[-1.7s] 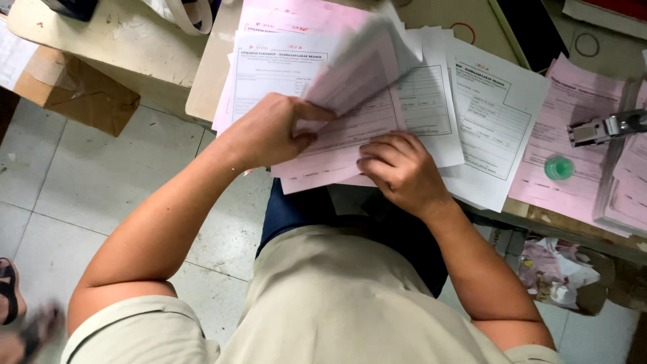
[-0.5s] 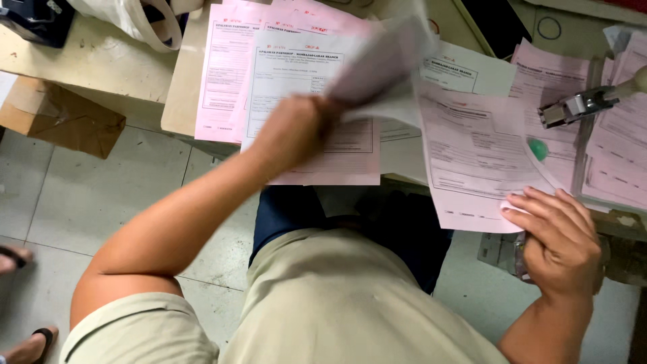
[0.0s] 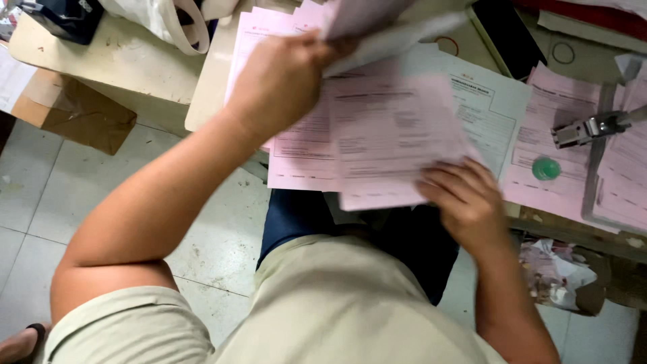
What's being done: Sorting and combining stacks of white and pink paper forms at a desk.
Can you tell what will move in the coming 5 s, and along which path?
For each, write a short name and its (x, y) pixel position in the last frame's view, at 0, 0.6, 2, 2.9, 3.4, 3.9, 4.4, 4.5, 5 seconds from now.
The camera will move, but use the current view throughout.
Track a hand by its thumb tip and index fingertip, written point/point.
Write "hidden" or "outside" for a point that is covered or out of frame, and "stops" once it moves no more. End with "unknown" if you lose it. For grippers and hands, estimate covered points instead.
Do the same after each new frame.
fanned bundle of white and pink forms: (359, 25) (347, 53) (375, 50) (344, 114) (345, 21) (367, 99) (385, 55) (391, 22) (353, 14)
pink paper form: (396, 140) (342, 136) (344, 135) hidden hidden hidden hidden hidden hidden
pink paper form: hidden hidden (520, 153) (423, 131) (357, 116) (495, 161) (533, 171) (516, 154) (389, 106)
left hand: (307, 61)/(358, 47) (323, 122)/(349, 86) (328, 76)/(349, 67) (337, 180)/(342, 175) (301, 90)/(331, 87) (365, 159)/(379, 152) (336, 110)/(368, 100) (330, 67)/(364, 63) (347, 64)/(363, 51)
right hand: (440, 184)/(418, 185) (354, 190)/(355, 172) (561, 226)/(544, 215) (385, 178)/(371, 168) (374, 175)/(371, 178) (547, 228)/(514, 211) (561, 241)/(534, 232) (527, 224)/(512, 220) (407, 169)/(386, 166)

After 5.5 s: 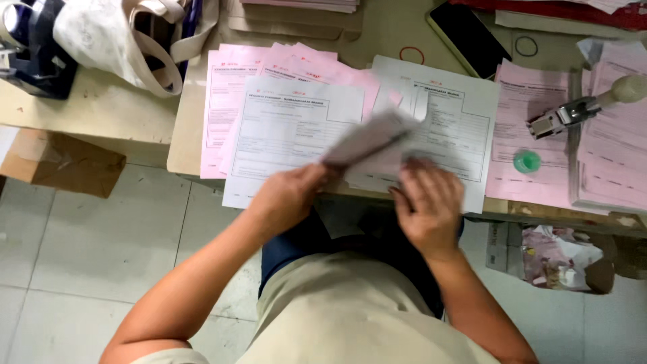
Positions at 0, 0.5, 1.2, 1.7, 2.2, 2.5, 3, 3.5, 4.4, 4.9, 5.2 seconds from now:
fanned bundle of white and pink forms: (318, 131) (338, 127) (338, 74) (271, 119) (294, 115) (294, 88) (306, 78) (344, 141) (291, 119) (288, 112) (290, 109)
white paper form: hidden hidden (418, 136) (418, 136) (418, 136) (417, 134) (418, 136) (431, 170) hidden hidden hidden
left hand: (316, 188)/(328, 173) (349, 176)/(371, 178) (302, 135)/(305, 122) (267, 174)/(275, 176) (299, 187)/(300, 169) (272, 144)/(291, 135) (283, 135)/(301, 129) (355, 202)/(362, 195) (296, 189)/(304, 183) (301, 183)/(292, 174) (297, 179)/(294, 167)
right hand: (393, 191)/(396, 173) (407, 216)/(399, 208) (418, 214)/(432, 187) (435, 206)/(434, 186) (450, 204)/(441, 199) (458, 203)/(450, 198) (453, 201)/(446, 195) (414, 199)/(414, 197) (488, 178)/(495, 175) (432, 202)/(431, 202) (435, 201)/(427, 199)

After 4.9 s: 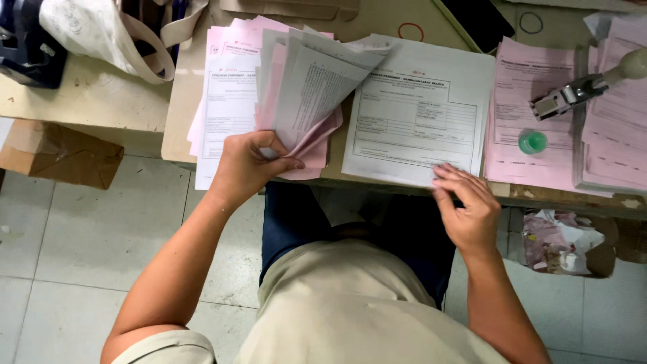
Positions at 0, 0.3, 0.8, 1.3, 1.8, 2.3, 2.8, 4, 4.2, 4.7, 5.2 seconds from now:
fanned bundle of white and pink forms: (283, 91) (285, 88) (325, 126) (289, 114) (296, 82) (341, 124) (266, 93) (304, 124) (282, 85) (268, 107) (272, 100)
white paper form: (420, 113) (414, 116) (400, 156) hidden hidden hidden hidden hidden hidden hidden hidden
left hand: (299, 166)/(289, 156) (294, 161)/(290, 149) (337, 185)/(346, 180) (314, 177)/(313, 177) (297, 132)/(304, 139) (350, 174)/(364, 169) (290, 161)/(285, 160) (308, 167)/(335, 150) (301, 151)/(303, 151) (289, 167)/(287, 162) (284, 161)/(283, 153)
right hand: (433, 184)/(431, 183) (436, 182)/(428, 180) (390, 190)/(396, 176) (415, 188)/(414, 183) (419, 188)/(415, 184) (402, 198)/(420, 179) (417, 192)/(415, 185) (397, 190)/(415, 165) (413, 190)/(417, 178) (428, 182)/(422, 179) (414, 185)/(408, 181)

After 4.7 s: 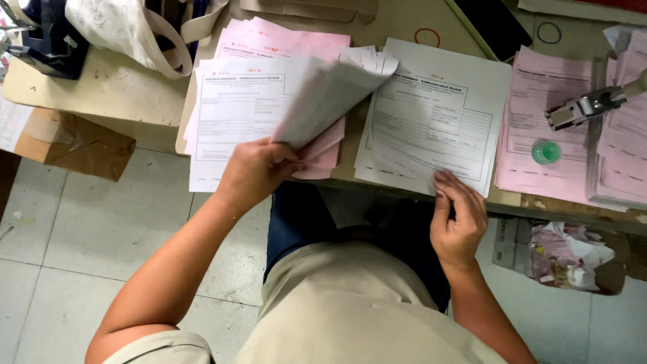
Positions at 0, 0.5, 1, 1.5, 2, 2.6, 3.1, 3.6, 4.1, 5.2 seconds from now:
fanned bundle of white and pink forms: (283, 106) (288, 99) (320, 131) (302, 110) (329, 91) (375, 117) (292, 104) (287, 90) (327, 129) (295, 79)
left hand: (301, 166)/(299, 161) (296, 160)/(296, 152) (338, 190)/(349, 172) (325, 160)/(326, 155) (326, 150)/(327, 154) (363, 157)/(386, 147) (303, 169)/(302, 167) (299, 153)/(299, 148) (337, 183)/(349, 177) (304, 143)/(308, 144)
right hand: (439, 187)/(433, 184) (425, 189)/(418, 186) (394, 192)/(402, 178) (425, 190)/(421, 182) (408, 199)/(409, 197) (400, 199)/(419, 176) (430, 199)/(428, 178) (426, 194)/(418, 182) (389, 192)/(398, 177) (421, 191)/(415, 180)

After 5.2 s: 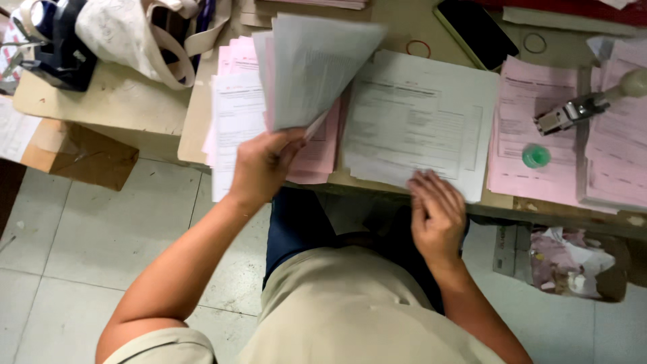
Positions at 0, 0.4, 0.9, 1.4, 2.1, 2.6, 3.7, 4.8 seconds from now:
fanned bundle of white and pink forms: (293, 86) (327, 125) (283, 103) (285, 105) (309, 67) (341, 122) (287, 88) (336, 90)
left hand: (301, 147)/(305, 147) (336, 180)/(350, 174) (297, 168)/(291, 165) (295, 163)/(296, 162) (298, 143)/(314, 135) (337, 171)/(358, 162) (291, 151)/(295, 151) (306, 147)/(328, 137)
right hand: (415, 192)/(409, 182) (388, 195)/(393, 178) (424, 199)/(424, 182) (436, 193)/(433, 186) (411, 198)/(410, 197) (417, 196)/(433, 175) (418, 197)/(412, 191) (409, 186)/(425, 165)

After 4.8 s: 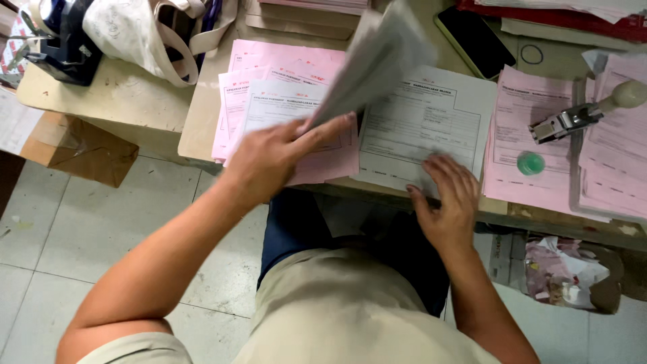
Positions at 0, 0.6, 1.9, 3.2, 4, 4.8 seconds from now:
fanned bundle of white and pink forms: (339, 86) (287, 108) (346, 93) (339, 129) (297, 103) (341, 126)
left hand: (308, 142)/(329, 131) (290, 160)/(293, 163) (335, 138)/(365, 127) (338, 185)/(358, 174) (302, 174)/(308, 164) (346, 183)/(358, 167)
right hand: (407, 185)/(423, 164) (437, 196)/(430, 182) (424, 200)/(434, 170) (410, 197)/(411, 177) (420, 202)/(424, 189) (390, 197)/(400, 182)

